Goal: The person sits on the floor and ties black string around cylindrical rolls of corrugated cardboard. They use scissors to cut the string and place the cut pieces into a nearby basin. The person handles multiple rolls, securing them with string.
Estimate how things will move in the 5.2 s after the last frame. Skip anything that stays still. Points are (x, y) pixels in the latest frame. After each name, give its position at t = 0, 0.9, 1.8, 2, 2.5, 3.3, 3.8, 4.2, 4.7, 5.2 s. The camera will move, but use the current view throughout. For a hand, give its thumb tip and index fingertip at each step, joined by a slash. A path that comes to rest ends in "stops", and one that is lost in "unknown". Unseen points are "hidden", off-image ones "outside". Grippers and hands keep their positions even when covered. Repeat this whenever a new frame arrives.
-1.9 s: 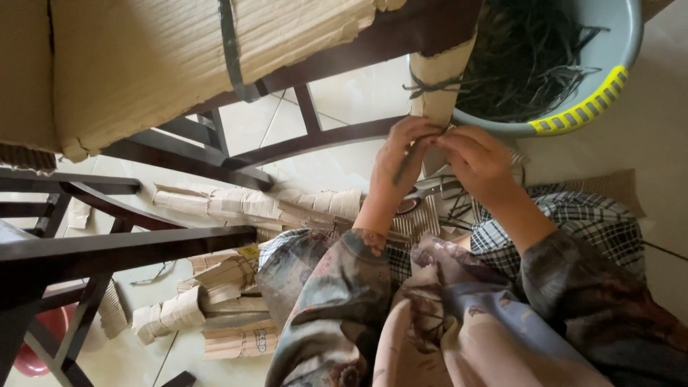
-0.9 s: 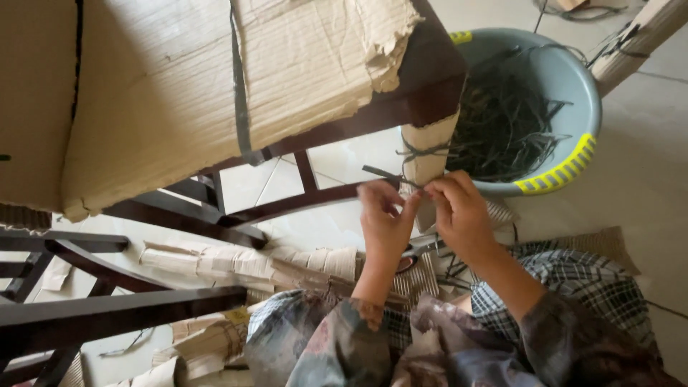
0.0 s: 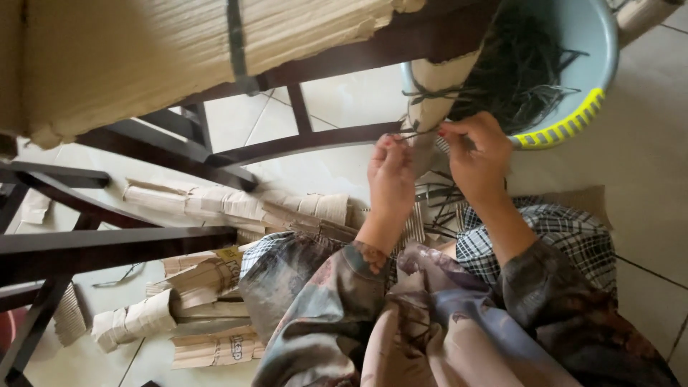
black string: (417, 132) (422, 132) (434, 134) (428, 128) stops
left hand: (396, 141)/(395, 141) (413, 136)/(411, 131) (429, 136)/(430, 136) (422, 137)/(421, 140) (424, 134)/(426, 131) (426, 137)/(419, 128) (428, 134)/(403, 119) (412, 127)/(379, 130) (409, 155)/(395, 148) (425, 210)/(424, 198)
right hand: (451, 122)/(446, 126) (444, 130)/(444, 131) (429, 145)/(420, 149) (425, 141)/(418, 127) (438, 133)/(433, 132) (445, 129)/(431, 127) (438, 134)/(431, 134) (444, 127)/(438, 127) (463, 161)/(468, 157) (466, 186)/(466, 182)

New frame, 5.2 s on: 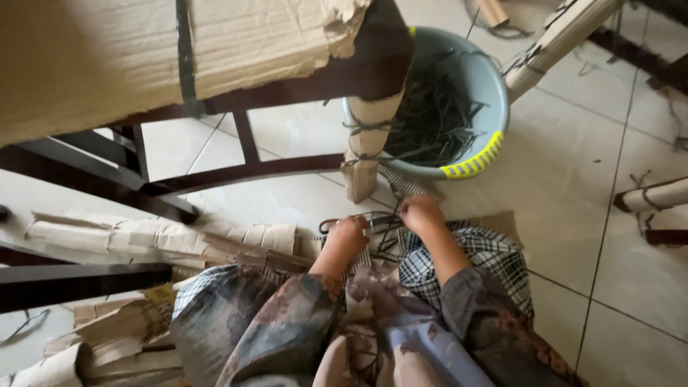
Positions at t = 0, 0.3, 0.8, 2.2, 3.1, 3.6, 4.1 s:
black string: (362, 160) (362, 160) (362, 160) (362, 160) (373, 157) stops
black string: hidden hidden (386, 209) (350, 207) stops
left hand: (367, 240)/(366, 228) (368, 238)/(364, 226) (388, 221)/(386, 211) (343, 188)/(347, 189) (345, 192)/(338, 181) stops
right hand: (403, 215)/(402, 211) (380, 227)/(381, 216) (377, 201)/(380, 201) (424, 177)/(424, 179) (427, 154)/(425, 155) (433, 153)/(432, 155) (426, 154)/(425, 151)

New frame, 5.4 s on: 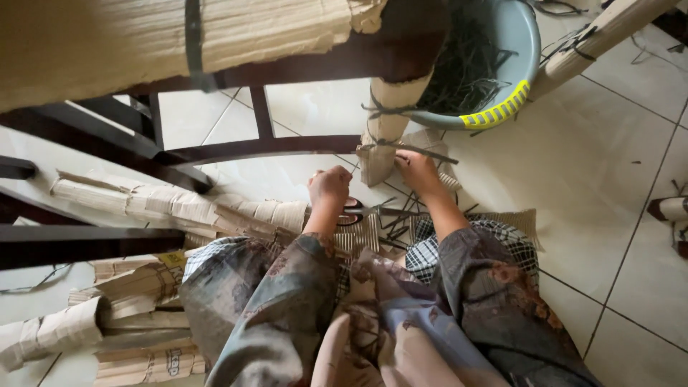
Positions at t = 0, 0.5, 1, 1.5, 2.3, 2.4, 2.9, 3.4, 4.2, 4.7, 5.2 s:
black string: (359, 169) (383, 172) (376, 169) (371, 170) (368, 177) (371, 182) (373, 166) (373, 170) (375, 168) (371, 176) (371, 175)
left hand: (348, 179)/(347, 179) (380, 181)/(381, 178) (375, 175)/(376, 174) (368, 167)/(368, 161) (370, 176)/(371, 182) (368, 180)/(370, 183) (342, 162)/(353, 171) (350, 162)/(354, 162) (360, 163)/(359, 173) (367, 169)/(369, 169) (371, 168)/(369, 168)
right hand: (394, 155)/(393, 153) (389, 182)/(387, 191) (378, 177)/(376, 170) (366, 173)/(363, 173) (371, 182)/(369, 177) (373, 184)/(373, 179) (397, 167)/(393, 168) (391, 173)/(388, 170) (396, 170)/(392, 168) (379, 183)/(375, 180) (370, 189)/(368, 183)

